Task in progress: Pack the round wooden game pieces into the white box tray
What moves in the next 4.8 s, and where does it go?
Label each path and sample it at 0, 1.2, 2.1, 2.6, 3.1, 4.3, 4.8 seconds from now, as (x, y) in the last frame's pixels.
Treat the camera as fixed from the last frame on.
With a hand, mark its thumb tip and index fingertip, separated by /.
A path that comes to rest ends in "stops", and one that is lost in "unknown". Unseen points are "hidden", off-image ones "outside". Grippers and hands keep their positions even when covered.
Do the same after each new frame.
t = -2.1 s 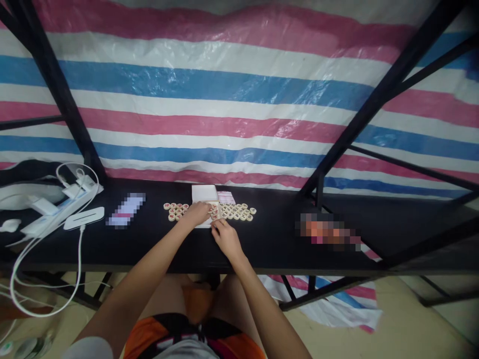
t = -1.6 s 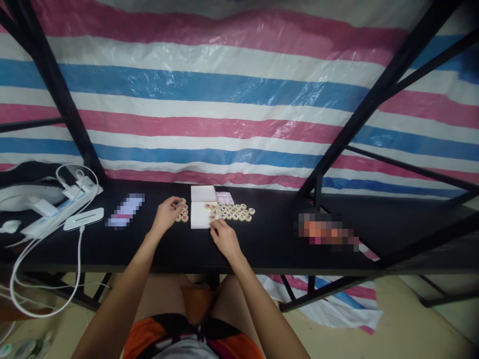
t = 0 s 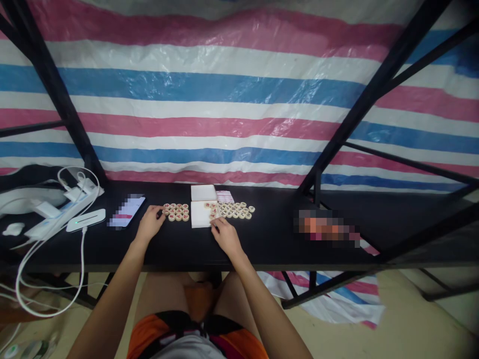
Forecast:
round wooden piece with red marking: hidden (209, 206) (164, 222) (165, 220) stops
left hand: (165, 213)/(166, 210) (208, 210)/(211, 211) (166, 224)/(166, 226) (166, 224)/(165, 221) (167, 225)/(165, 219) (210, 216)/(210, 215) (215, 217)/(213, 218)

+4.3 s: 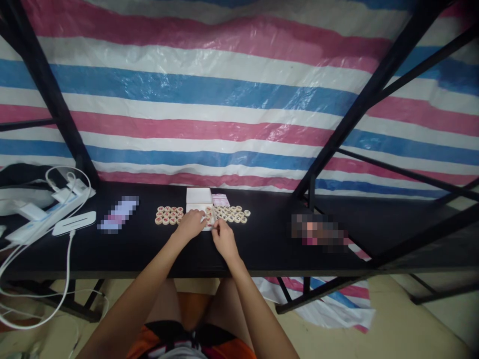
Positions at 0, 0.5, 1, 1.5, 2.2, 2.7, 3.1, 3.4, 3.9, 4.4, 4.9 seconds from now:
round wooden piece with red marking: (207, 218) (210, 217) (166, 212) (152, 219) stops
round wooden piece with red marking: hidden hidden hidden hidden hidden hidden (208, 216) (206, 215) (151, 204) (151, 211) (154, 213)
left hand: (205, 220)/(206, 219) (211, 221)/(208, 222) (170, 212)/(168, 213) (152, 220)/(149, 219) (176, 222)/(178, 220) (213, 223)/(213, 228) (210, 222)/(209, 224) (207, 221)/(208, 221) (153, 204)/(152, 204) (152, 212)/(152, 211) (153, 212)/(155, 211)

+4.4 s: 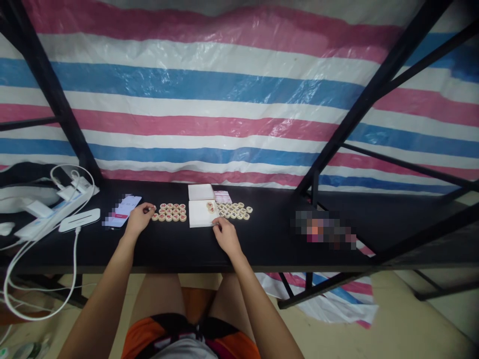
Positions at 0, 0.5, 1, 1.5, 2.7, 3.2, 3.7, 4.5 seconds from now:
left hand: (154, 209)/(154, 209) (156, 209)/(157, 208) (156, 210)/(159, 209) (156, 210)/(158, 209) (156, 210)/(158, 209) (182, 220)/(186, 219) (194, 231)/(198, 225) (193, 232)/(198, 226)

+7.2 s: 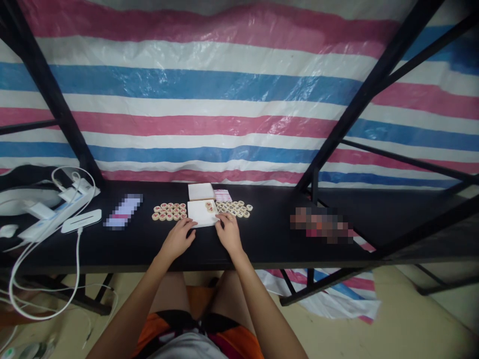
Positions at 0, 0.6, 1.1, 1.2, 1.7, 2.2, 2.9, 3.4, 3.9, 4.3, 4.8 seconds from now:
round wooden piece with red marking: (210, 209) (211, 212) (210, 215) (210, 217) (208, 219) (207, 221) (200, 225) (193, 222) (150, 200) (154, 202) (157, 204)
left hand: (194, 231)/(198, 225) (195, 231)/(199, 227) (194, 231)/(199, 229) (194, 231)/(199, 229) (194, 231)/(199, 228) (194, 231)/(199, 228) (198, 231)/(203, 225) (193, 225)/(194, 221) (151, 203)/(150, 201) (155, 204)/(156, 204) (160, 206)/(158, 207)
right hand: (219, 221)/(214, 216) (208, 223)/(208, 216) (207, 223)/(208, 216) (208, 222)/(209, 219) (206, 226)/(204, 225) (205, 226)/(204, 224) (204, 237)/(196, 229) (207, 228)/(203, 225) (207, 227)/(206, 231) stops

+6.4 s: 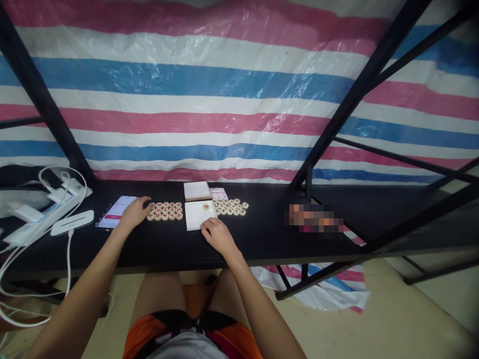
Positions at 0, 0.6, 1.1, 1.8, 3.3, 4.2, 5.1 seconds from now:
left hand: (154, 204)/(152, 200) (192, 232)/(197, 228) stops
right hand: (203, 226)/(202, 229) (203, 226)/(200, 227) (203, 226)/(201, 227) (203, 226)/(201, 227) (203, 227)/(201, 229) (203, 226)/(201, 228) (206, 214)/(203, 214)

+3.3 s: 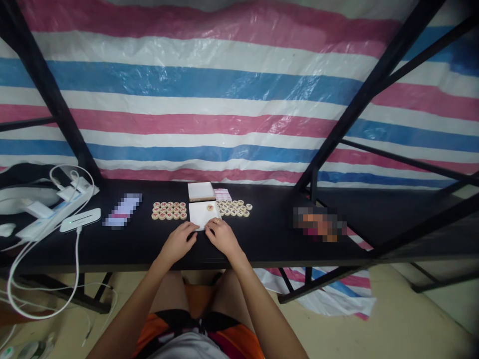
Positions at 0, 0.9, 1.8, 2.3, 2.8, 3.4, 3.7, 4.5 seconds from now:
round wooden piece with red marking: (210, 208) (210, 208) (209, 210) (207, 217) (201, 228) (191, 218) (173, 194) (175, 198)
left hand: (195, 234)/(201, 229) (195, 234)/(200, 229) (194, 233)/(200, 228) (194, 231)/(199, 223) (198, 233)/(202, 226) (193, 221)/(194, 218) (177, 197)/(176, 196) (179, 198)/(176, 201)
right hand: (207, 227)/(205, 229) (207, 227)/(205, 228) (210, 215)/(207, 215) (208, 221)/(203, 217) (204, 233)/(200, 230) (204, 231)/(201, 230) stops

